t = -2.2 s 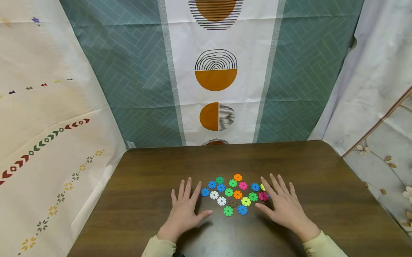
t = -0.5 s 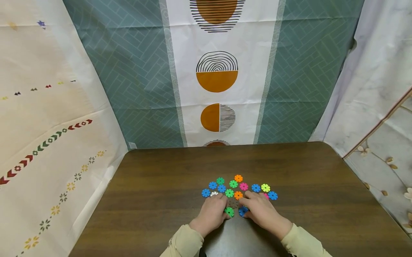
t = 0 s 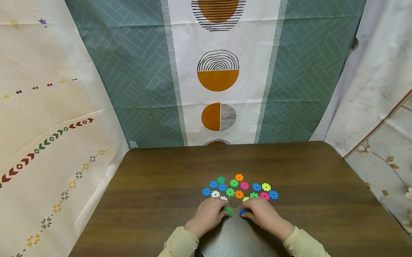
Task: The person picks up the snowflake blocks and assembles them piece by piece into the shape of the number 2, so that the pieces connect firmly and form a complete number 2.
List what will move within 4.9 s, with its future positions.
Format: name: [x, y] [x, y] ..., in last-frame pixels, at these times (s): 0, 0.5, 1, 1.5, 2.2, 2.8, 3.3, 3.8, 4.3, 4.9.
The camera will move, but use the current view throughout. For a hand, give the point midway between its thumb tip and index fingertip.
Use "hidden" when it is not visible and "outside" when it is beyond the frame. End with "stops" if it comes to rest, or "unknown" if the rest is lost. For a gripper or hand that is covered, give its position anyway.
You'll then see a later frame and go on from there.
green snowflake block: [229, 211] [227, 210] [228, 212] [229, 211] [224, 211] [217, 211] [215, 213] [215, 212] [212, 211] [213, 208]
blue snowflake block: [243, 212] [236, 210] [235, 210] [233, 213] [229, 211] [224, 210] [222, 212] [222, 211] [220, 210] [220, 208]
left hand: [226, 215] [224, 213] [224, 214] [224, 216] [230, 215] [224, 212] [222, 211] [221, 213] [219, 211] [220, 209]
right hand: [240, 216] [234, 209] [232, 208] [231, 209] [227, 205] [226, 200] [220, 201] [222, 202] [225, 204] [227, 210]

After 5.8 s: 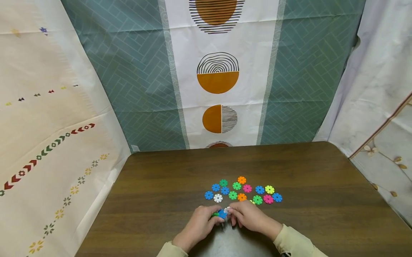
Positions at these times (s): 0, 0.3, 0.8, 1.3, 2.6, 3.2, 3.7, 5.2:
green snowflake block: [216, 214] [214, 213] [211, 215] [209, 217] [210, 215] [209, 215] hidden [210, 221]
blue snowflake block: [222, 213] [221, 213] [217, 213] [216, 215] [216, 210] hidden hidden [213, 214]
white snowflake block: [227, 211] [225, 208] [224, 210] [223, 211] [221, 204] [219, 204] [219, 205] [218, 208]
white snowflake block: [218, 198] [218, 198] [218, 198] [217, 198] [228, 200] [228, 204] [227, 204] [225, 207]
left hand: [223, 219] [222, 216] [219, 213] [218, 215] [218, 210] [218, 209] stops
right hand: [226, 216] [224, 214] [222, 204] [215, 198] [226, 200] [227, 204] [226, 206] [225, 211]

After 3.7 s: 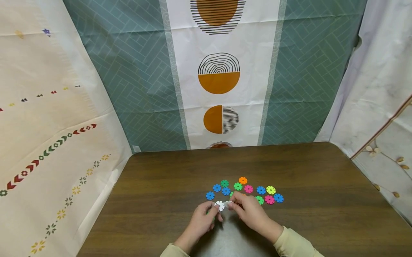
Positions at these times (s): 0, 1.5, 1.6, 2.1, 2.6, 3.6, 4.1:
white snowflake block: [220, 206] [219, 208] [219, 208] [220, 210] [221, 212] [209, 207] [209, 207]
white snowflake block: [228, 204] [226, 207] [226, 207] [226, 208] [227, 209] [219, 206] [219, 206]
right hand: [227, 207] [226, 211] [226, 212] [225, 211] [225, 214] [233, 208] [236, 210]

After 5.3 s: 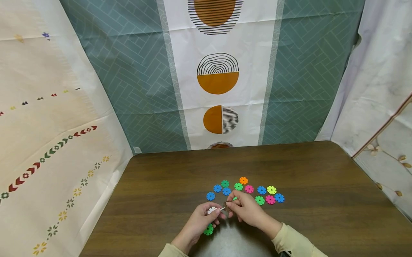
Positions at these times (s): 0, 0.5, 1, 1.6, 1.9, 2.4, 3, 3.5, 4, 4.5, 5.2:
green snowflake block: [209, 229] [210, 231] [206, 231] [205, 234] [206, 234] [208, 232] [211, 232] [210, 235] [207, 240] stops
blue snowflake block: hidden hidden hidden [206, 224] [206, 224] [208, 223] [210, 224] [210, 226] [206, 231] stops
white snowflake block: [212, 210] [211, 211] [206, 211] [207, 219] [208, 219] [210, 217] [212, 218] hidden hidden hidden hidden
brown snowflake block: [227, 205] [226, 207] [221, 206] [212, 203] [215, 204] [216, 202] [218, 204] [218, 205] hidden hidden hidden
blue snowflake block: [227, 191] [227, 191] [227, 191] [226, 192] [229, 196] [227, 200] [226, 203] [223, 205] [219, 207] stops
blue snowflake block: [210, 196] [210, 196] [210, 196] [210, 196] [210, 196] [210, 196] [210, 196] [210, 196] [210, 196] [212, 196] [224, 202]
left hand: [220, 209] [221, 211] [217, 207] [212, 206] [212, 202] [214, 201] [216, 202] [218, 205] [216, 207] stops
right hand: [226, 205] [223, 206] [223, 198] [224, 194] [227, 196] [226, 201] [225, 204] [223, 207] [222, 199] [216, 201] [220, 203]

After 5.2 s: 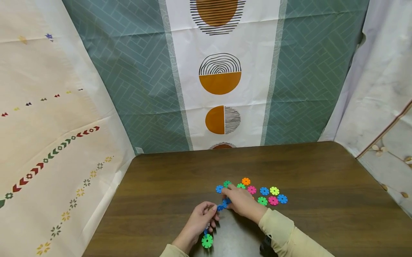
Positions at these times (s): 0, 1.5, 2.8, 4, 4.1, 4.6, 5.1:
green snowflake block: [207, 241] [218, 248] [215, 250] [221, 247] [221, 246] [230, 251] [230, 251]
blue snowflake block: [206, 232] [215, 240] [211, 242] [216, 239] [217, 239] [222, 246] [223, 247]
white snowflake block: hidden [212, 232] [207, 234] [211, 232] [212, 232] [215, 241] [216, 242]
blue snowflake block: [226, 203] [230, 209] [221, 208] [223, 205] [223, 206] [217, 206] [216, 207]
blue snowflake block: [219, 189] [219, 189] [224, 197] [230, 205] [230, 206] [228, 207] [225, 208]
left hand: [216, 208] [226, 210] [220, 211] [221, 202] [221, 203] [224, 205] [224, 207]
right hand: [222, 204] [226, 207] [224, 196] [232, 208] [232, 209] [228, 208] [238, 205]

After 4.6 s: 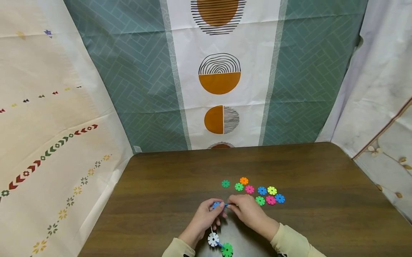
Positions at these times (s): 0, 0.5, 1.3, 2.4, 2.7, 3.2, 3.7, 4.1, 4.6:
green snowflake block: hidden [239, 202] [233, 204] [228, 204] [228, 205] [227, 206] [227, 204] [228, 207] [228, 208]
green snowflake block: [239, 187] [239, 187] [239, 187] [239, 187] [239, 189] [239, 194] [236, 202] [235, 204] [234, 205]
right hand: [226, 207] [236, 204] [231, 201] [234, 189] [238, 190] [237, 194] [236, 203] [235, 207] [233, 207]

